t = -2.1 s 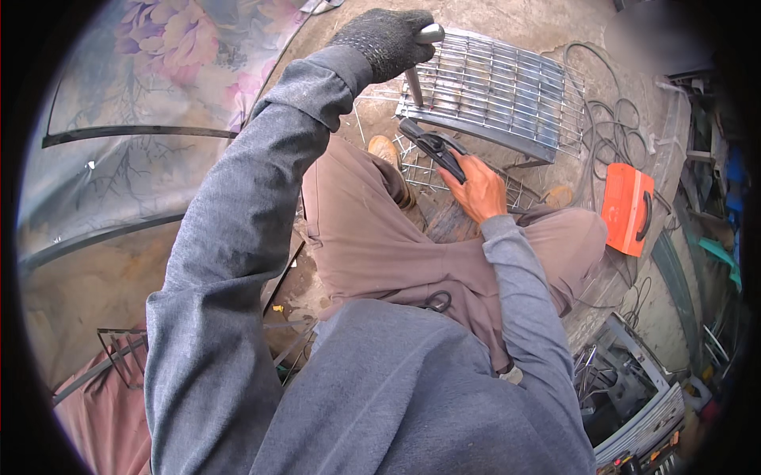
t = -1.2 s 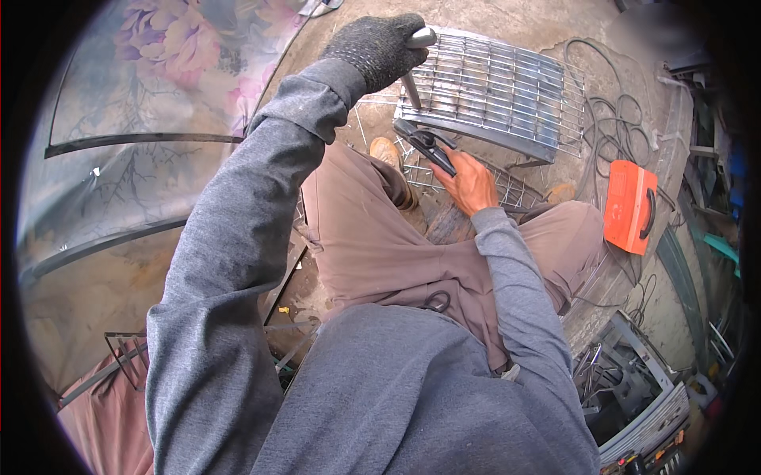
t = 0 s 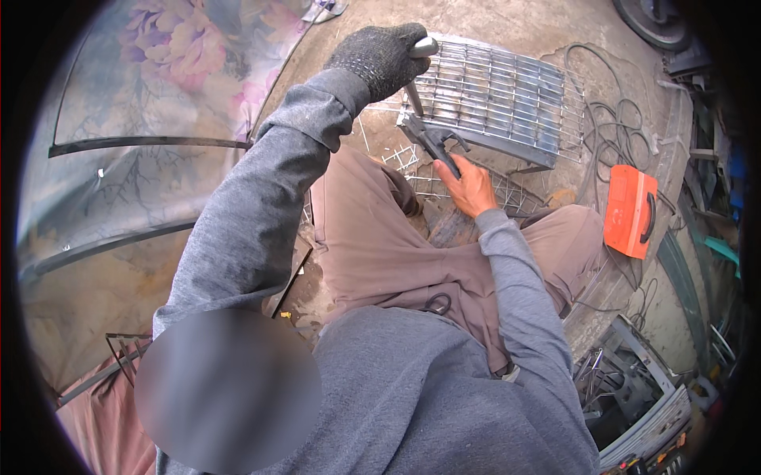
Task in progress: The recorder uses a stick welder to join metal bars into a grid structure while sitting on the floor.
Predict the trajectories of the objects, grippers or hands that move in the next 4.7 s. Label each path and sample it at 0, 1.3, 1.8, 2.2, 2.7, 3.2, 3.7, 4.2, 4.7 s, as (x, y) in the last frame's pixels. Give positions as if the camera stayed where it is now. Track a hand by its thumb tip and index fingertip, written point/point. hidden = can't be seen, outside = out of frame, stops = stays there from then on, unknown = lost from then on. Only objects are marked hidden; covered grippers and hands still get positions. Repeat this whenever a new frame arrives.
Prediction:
T-shaped metal pipe tool: (411, 91) (423, 47) (416, 72) (411, 90) (410, 91) (411, 91) (416, 46) (410, 92) (411, 92)
black welding electrode holder: (433, 144) (437, 158) (448, 169) (428, 150) (427, 151) (428, 150) (434, 160) (428, 150) (428, 150)

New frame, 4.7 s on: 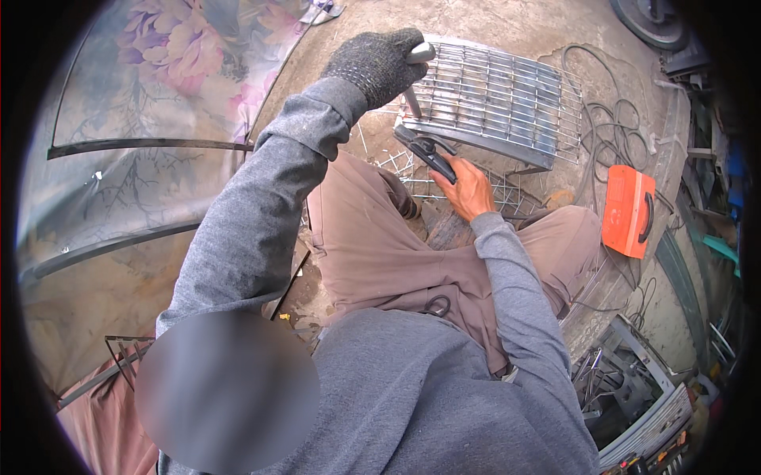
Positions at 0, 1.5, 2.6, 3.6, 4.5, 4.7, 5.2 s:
T-shaped metal pipe tool: (409, 95) (413, 155) (553, 182) (499, 136) (511, 197) (504, 209) (504, 209)
black welding electrode holder: (426, 152) (589, 189) (636, 258) (612, 228) (605, 227) (606, 234) (601, 237)
welded metal rod grid: (485, 97) (485, 97) (485, 97) (485, 97) (485, 97) (485, 97) (479, 78)
left hand: (421, 69)/(414, 51) (427, 203)/(416, 185) (550, 228)/(545, 212) (487, 216)/(477, 199) (486, 244)/(485, 228) (373, 97)/(368, 90) (331, 106)/(328, 102)
right hand: (434, 174)/(445, 157) (575, 201)/(569, 199) (620, 264)/(610, 257) (594, 235)/(589, 237) (586, 234)/(582, 236) (589, 242)/(584, 244) (582, 246)/(579, 249)

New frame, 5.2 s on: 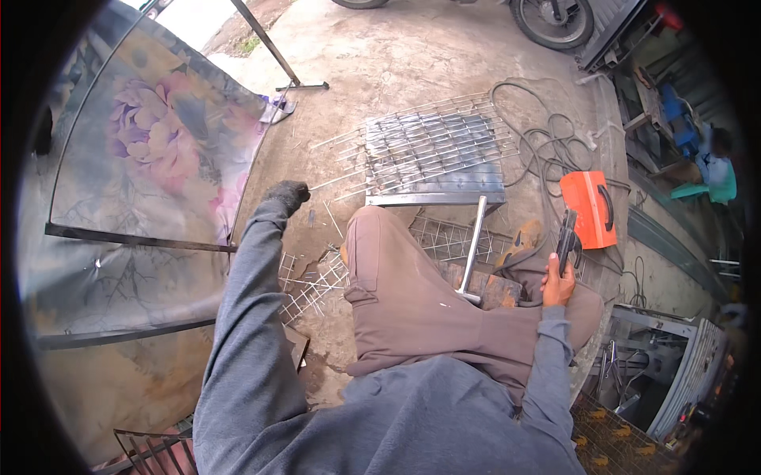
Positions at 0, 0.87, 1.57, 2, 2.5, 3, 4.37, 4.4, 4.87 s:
black welding electrode holder: (567, 240) (555, 236) (559, 236) (560, 239) (558, 237) (553, 228) (554, 229) (554, 230) (562, 238)
welded metal rod grid: (426, 145) (448, 60) (310, 41) (257, 86) (320, 151) stops
left hand: (306, 197)/(303, 194) outside outside (196, 3)/(188, 14) (335, 339)/(329, 333) unknown
right hand: (553, 255)/(552, 259) (543, 247)/(542, 254) (547, 246)/(545, 251) (546, 250)/(545, 258) (543, 246)/(543, 256) (544, 241)/(544, 248) (541, 243)/(539, 250) (541, 243)/(539, 250) (549, 248)/(544, 255)

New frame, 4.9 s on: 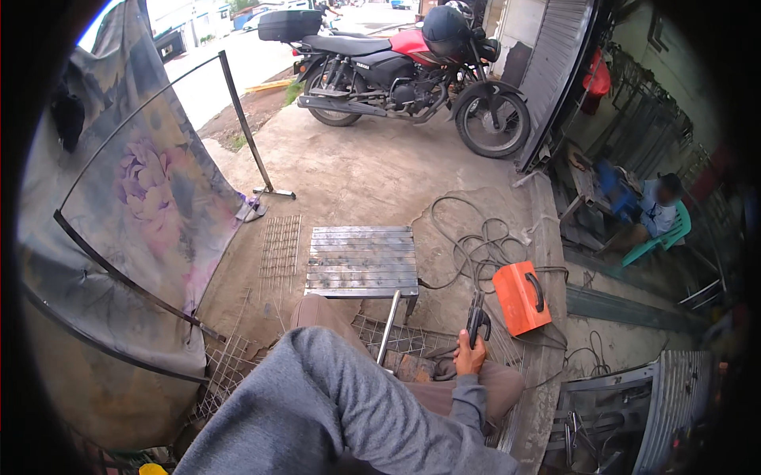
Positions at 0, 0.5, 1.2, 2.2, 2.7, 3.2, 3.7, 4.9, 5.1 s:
T-shaped metal pipe tool: (388, 329) (388, 329) (388, 329) (376, 325) (378, 325) (384, 331) (410, 335) (398, 344) (400, 348)
black welding electrode holder: (477, 321) (476, 323) (505, 314) (523, 454) (545, 443) (533, 427) hidden (533, 415) (533, 415)
wider wire mesh strip: (407, 341) (407, 341) (407, 341) (407, 341) (407, 341) (407, 341) (407, 341) (401, 360) (406, 363)
right hand: (463, 330)/(462, 338) (463, 334)/(462, 342) (488, 326)/(489, 331) (513, 446)/(515, 455) (533, 440)/(537, 447) (529, 424)/(535, 430) (510, 335)/(513, 333) (427, 377)/(436, 378) (430, 377)/(438, 378)

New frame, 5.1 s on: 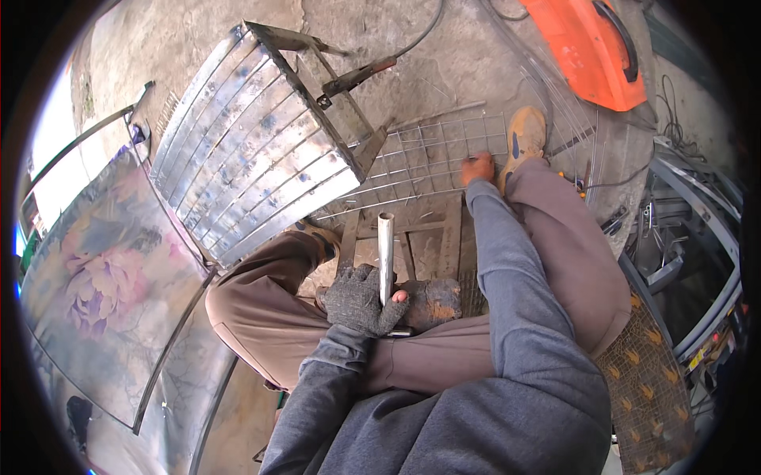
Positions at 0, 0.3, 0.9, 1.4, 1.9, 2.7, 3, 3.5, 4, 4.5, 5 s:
T-shaped metal pipe tool: (386, 266) (379, 268) (381, 265) (384, 260) (383, 274) (372, 323) stops
wider wire mesh strip: (419, 162) (417, 163) (413, 153) (502, 115) hidden (277, 257) (299, 302) (297, 324) (308, 293) (361, 234) (342, 248)
narrow wire mesh strip: hidden hidden (398, 164) (462, 128) hidden (245, 191) (238, 229) (245, 242) (239, 289) (253, 280) (269, 265)
left hand: (404, 293)/(385, 283) (403, 297)/(383, 286) (403, 291)/(383, 280) (410, 272)/(387, 256) (387, 255)/(377, 231) (340, 295)/(356, 262) (355, 277)/(369, 260) (327, 278)/(349, 266) (305, 321)/(318, 310) (329, 324)/(336, 308) (340, 316)/(347, 311)
right hand: (460, 161)/(472, 157) (455, 157)/(465, 156) (453, 143)/(463, 141) (528, 116)/(536, 102) unknown

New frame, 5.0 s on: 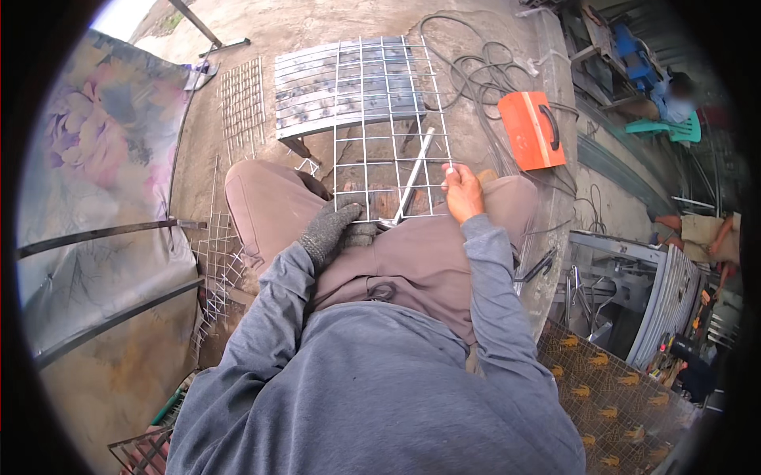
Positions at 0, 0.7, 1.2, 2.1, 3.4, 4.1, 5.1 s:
wider wire mesh strip: (416, 125) (416, 123) (416, 123) (412, 124) (419, 121) (459, 86) (478, 216)
narrow wire mesh strip: (351, 128) (351, 127) (351, 125) (353, 129) (333, 130) stops
left hand: (359, 206)/(364, 208) (358, 207)/(364, 206) (360, 206)/(368, 205) (351, 179)/(366, 190) (354, 185)/(358, 176) (357, 182)/(359, 175) (356, 182)/(361, 186)
right hand: (450, 169)/(444, 168) (447, 170)/(441, 171) (447, 171)/(441, 172) (447, 170)/(443, 165) (457, 166)/(452, 150) (501, 76)/(493, 60) (492, 148)/(489, 147)

